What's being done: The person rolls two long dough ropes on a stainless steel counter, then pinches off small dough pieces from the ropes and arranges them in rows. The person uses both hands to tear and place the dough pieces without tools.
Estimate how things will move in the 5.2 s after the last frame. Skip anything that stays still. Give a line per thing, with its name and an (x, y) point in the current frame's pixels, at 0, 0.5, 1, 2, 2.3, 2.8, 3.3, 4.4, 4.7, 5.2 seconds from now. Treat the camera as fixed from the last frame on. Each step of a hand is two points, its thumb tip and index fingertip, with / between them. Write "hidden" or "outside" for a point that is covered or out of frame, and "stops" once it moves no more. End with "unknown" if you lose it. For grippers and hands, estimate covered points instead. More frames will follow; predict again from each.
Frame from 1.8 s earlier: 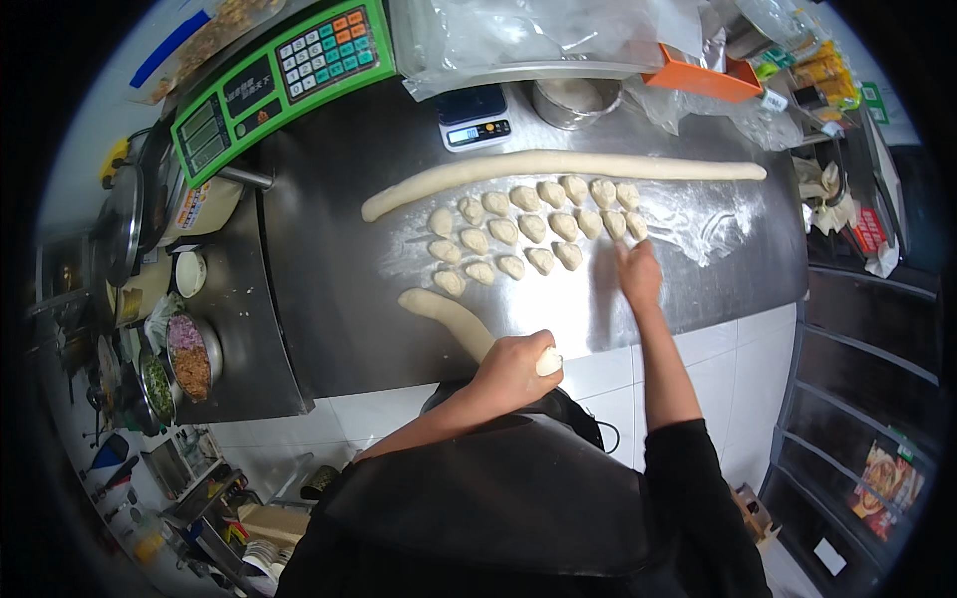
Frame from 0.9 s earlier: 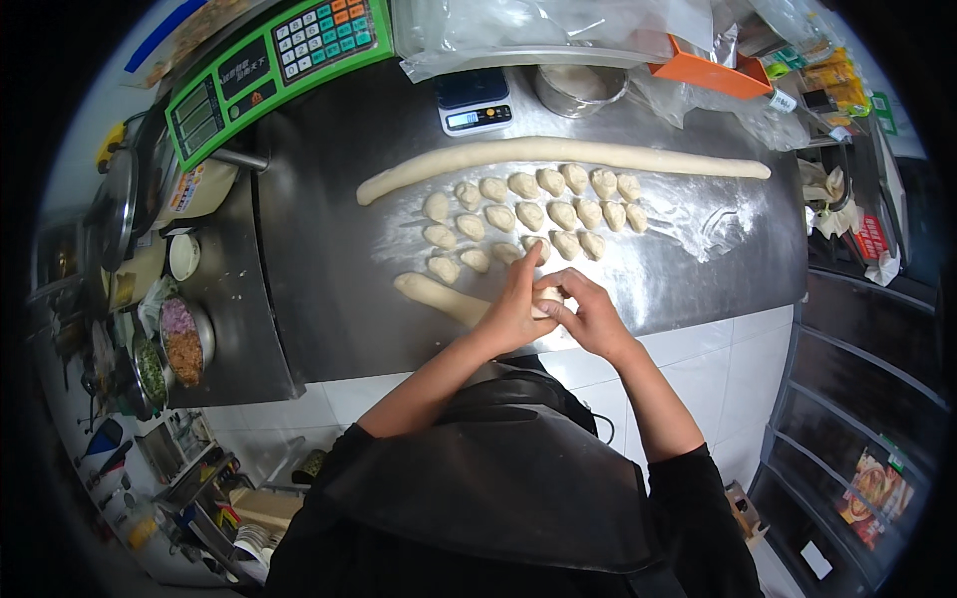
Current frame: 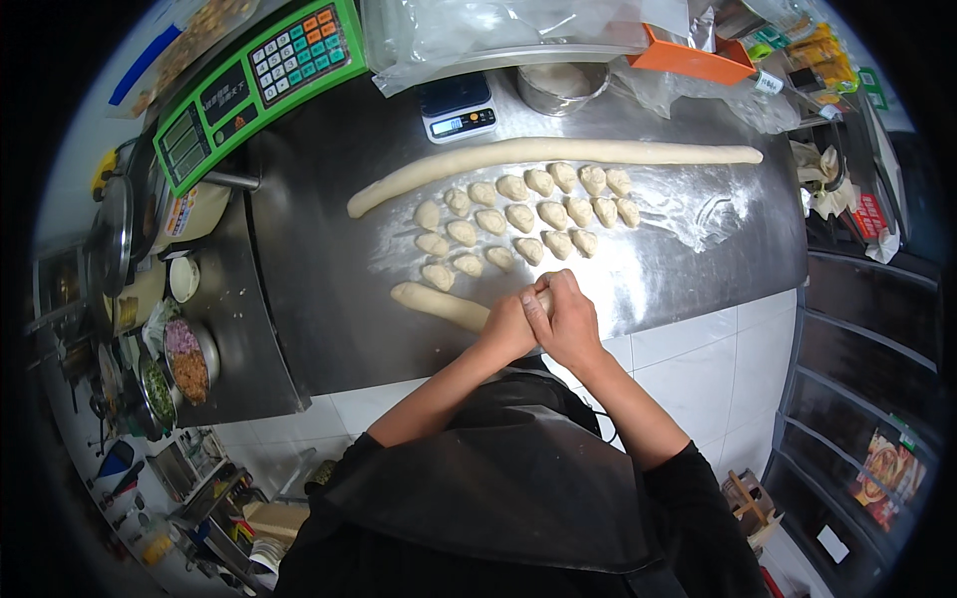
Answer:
shorter dough rope: (465, 314) (499, 317) (500, 299) (516, 324) (541, 321) (502, 329) (414, 321) (444, 362) (538, 324) (630, 295)
small dough piece: hidden (635, 243) (612, 244) stops
small dough piece: hidden hidden hidden hidden (661, 234) (642, 243) (634, 240) stops
small dough piece: hidden hidden hidden hidden hidden hidden hidden hidden (664, 188) (631, 179)
left hand: (555, 315)/(547, 300) (567, 355)/(556, 343) (568, 318)/(549, 259) (574, 357)/(567, 348) (568, 340)/(548, 328) (521, 349)/(510, 297) (448, 340)/(403, 272) (483, 385)/(470, 375) (572, 340)/(541, 324) (646, 303)/(618, 258)
right hand: (534, 294)/(544, 290) (622, 244)/(635, 234) (601, 262)/(616, 241) (603, 251)/(615, 252) (650, 240)/(664, 228) (641, 254)/(655, 233) (400, 344)/(398, 316) (551, 230)/(571, 226) (652, 191)/(663, 175) (629, 191)/(637, 167)

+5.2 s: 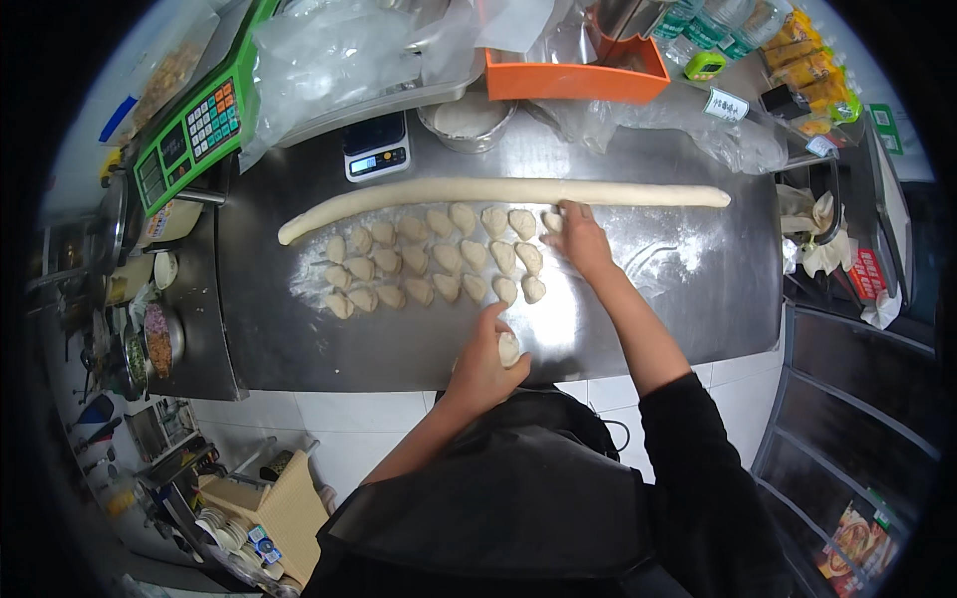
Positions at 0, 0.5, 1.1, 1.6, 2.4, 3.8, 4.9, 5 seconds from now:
shorter dough rope: (507, 348) (549, 326) (536, 340) (579, 349) (583, 318) (574, 326) (597, 309) (596, 323)
small dough piece: hidden hidden hidden hidden hidden (596, 224) (617, 226) (617, 226)
left hand: (525, 359)/(500, 308) (574, 336)/(559, 291) (590, 345)/(585, 330) (601, 369)/(583, 342) (593, 334)/(583, 291) (595, 344)/(572, 305) (610, 327)/(599, 308) (613, 328)/(603, 312)
right hand: (550, 234)/(563, 207) (562, 321)/(562, 303) (573, 303)/(580, 303) (586, 225)/(593, 207) (579, 317)/(582, 296) (591, 234)/(600, 215) (589, 297)/(596, 289) (599, 283)/(603, 280)

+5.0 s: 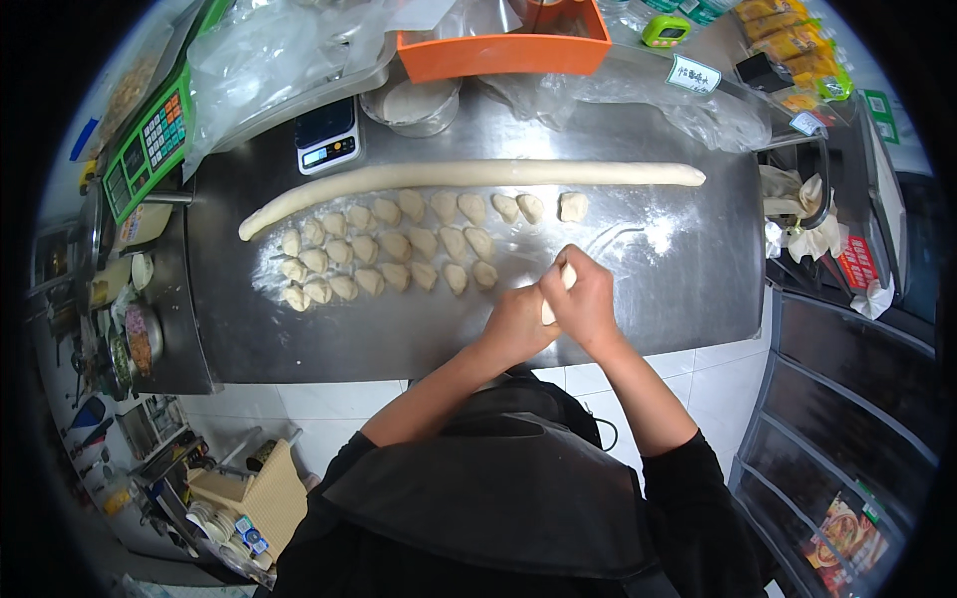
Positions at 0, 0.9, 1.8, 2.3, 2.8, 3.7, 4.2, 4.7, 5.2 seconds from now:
shorter dough rope: (547, 311) (535, 290) (552, 299) (548, 325) (533, 304) (553, 302) (559, 327) (543, 297) (545, 298)
small dough piece: (568, 275) (604, 209) stops
left hand: (566, 316)/(555, 298) (553, 306)/(513, 223) (562, 318)/(556, 300) (576, 342)/(553, 316) (550, 313)/(507, 233) (562, 320)/(554, 304) (583, 358)/(566, 309) (561, 314)/(539, 245) (559, 317)/(554, 291)
right hand: (550, 268)/(555, 265) (553, 278)/(556, 248) (540, 282)/(550, 282) (637, 206)/(649, 193) (591, 256)/(599, 231) (538, 288)/(548, 287) (660, 209)/(673, 196) (623, 242)/(630, 224) (536, 303)/(545, 279)

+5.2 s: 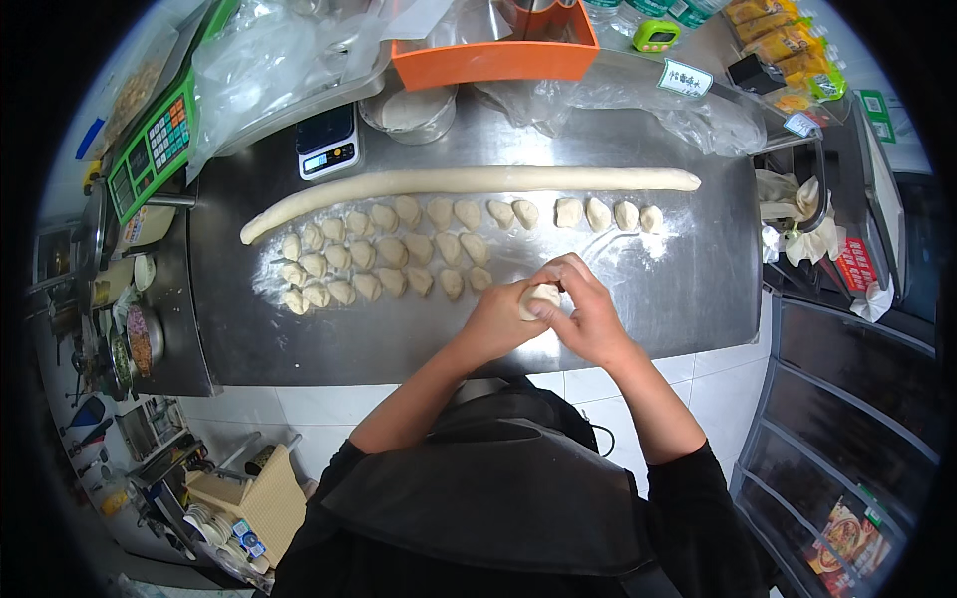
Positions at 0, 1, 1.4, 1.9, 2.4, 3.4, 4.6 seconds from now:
shorter dough rope: (538, 302) (548, 322) (548, 312) (570, 304) (574, 327) (465, 309) hidden
long dough rope: (452, 179) (452, 179) (452, 179) (452, 179) (452, 179) (452, 179) (479, 207)
small dough piece: hidden hidden hidden hidden (602, 302) (697, 227) (688, 231)
left hand: (553, 321)/(548, 295) (574, 351)/(555, 309) (563, 329)/(540, 246) (571, 328)/(562, 292) (590, 349)/(588, 325) (474, 316)/(457, 302) (256, 246)/(252, 214)
right hand: (529, 306)/(538, 283) (673, 216)/(686, 205) (667, 231)/(679, 221) (564, 308)/(577, 284) (586, 286)/(598, 277) (697, 223)/(708, 209) (690, 233)/(699, 218)

